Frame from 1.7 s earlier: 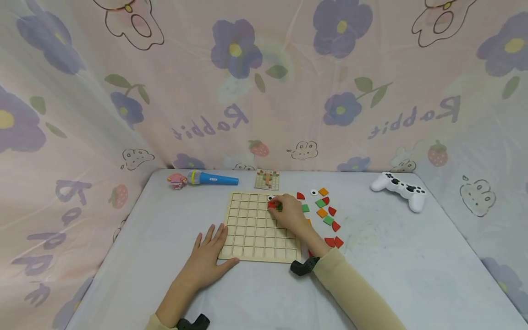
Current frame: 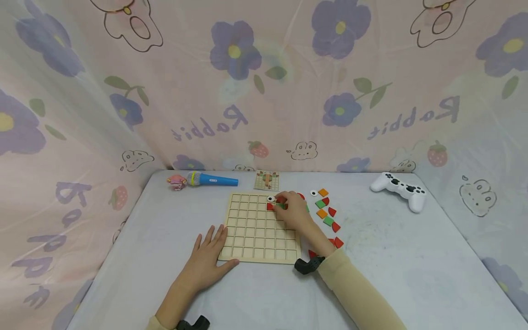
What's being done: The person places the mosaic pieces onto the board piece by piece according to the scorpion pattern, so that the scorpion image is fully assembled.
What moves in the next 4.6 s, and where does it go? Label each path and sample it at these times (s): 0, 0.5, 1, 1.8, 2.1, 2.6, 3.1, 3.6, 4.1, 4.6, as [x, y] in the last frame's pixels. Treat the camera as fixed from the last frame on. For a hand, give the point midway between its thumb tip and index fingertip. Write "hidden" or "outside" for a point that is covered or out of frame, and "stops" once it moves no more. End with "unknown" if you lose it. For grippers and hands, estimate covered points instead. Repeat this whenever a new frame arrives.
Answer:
right hand: [276, 204] [295, 199] [316, 195] [334, 196] [336, 198] [336, 201] [337, 211] stops

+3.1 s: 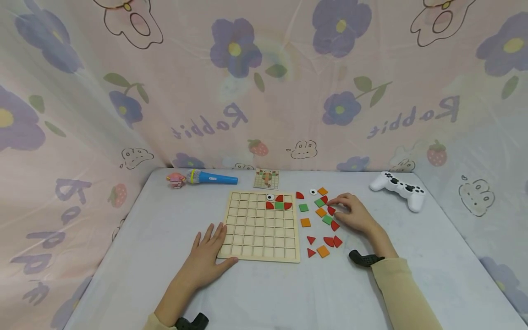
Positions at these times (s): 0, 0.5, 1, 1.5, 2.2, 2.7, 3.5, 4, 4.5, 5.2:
red quarter-circle tile: [331, 211] [329, 208] [328, 207] [328, 207] [328, 199] [295, 196] [254, 203] stops
right hand: [336, 210] [334, 209] [335, 208] [335, 208] [333, 200] [299, 197] [257, 203] stops

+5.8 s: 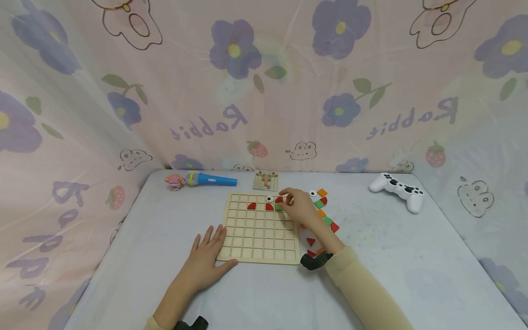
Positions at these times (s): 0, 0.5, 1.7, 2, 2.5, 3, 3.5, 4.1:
white eye tile: [313, 193] [313, 193] [312, 193] [311, 193] [311, 194] [299, 196] [274, 199] [254, 196]
right hand: [281, 200] [313, 194] [314, 194] [314, 194] [314, 195] [300, 197] [276, 201] [256, 198]

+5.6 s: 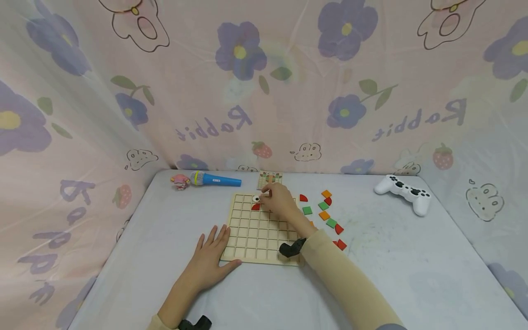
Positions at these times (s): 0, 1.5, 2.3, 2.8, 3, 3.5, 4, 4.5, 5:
green square tile: [323, 205] [323, 205] [322, 205] [322, 205] [323, 204] [325, 200] [298, 194] [276, 196] [252, 204]
right hand: [263, 195] [322, 196] [329, 207] [329, 206] [329, 206] [331, 202] [303, 196] [280, 198] [256, 205]

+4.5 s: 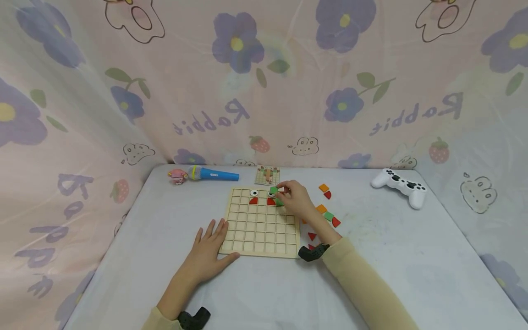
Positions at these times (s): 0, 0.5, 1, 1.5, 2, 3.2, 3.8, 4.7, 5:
green square tile: [274, 191] [250, 198] [247, 199] stops
right hand: [277, 193] [254, 200] [250, 200] [248, 201] [247, 201] [280, 195] [322, 189] [333, 195] [332, 194]

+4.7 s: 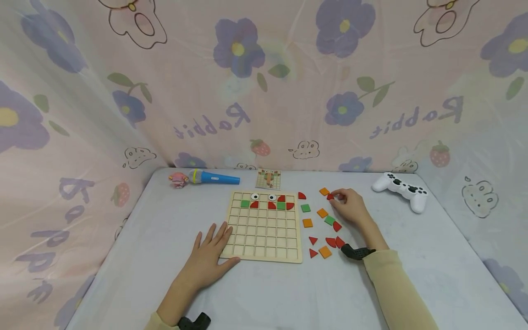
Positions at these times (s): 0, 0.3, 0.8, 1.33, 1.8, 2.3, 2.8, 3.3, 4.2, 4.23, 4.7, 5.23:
red quarter-circle tile: [330, 197] [330, 197] [331, 196] [316, 192] [289, 194] [261, 196] [250, 194] [247, 194] stops
right hand: [334, 198] [333, 198] [333, 197] [317, 194] [289, 196] [260, 198] [249, 197] [245, 197] [245, 202] [245, 203] [248, 204] [278, 197]

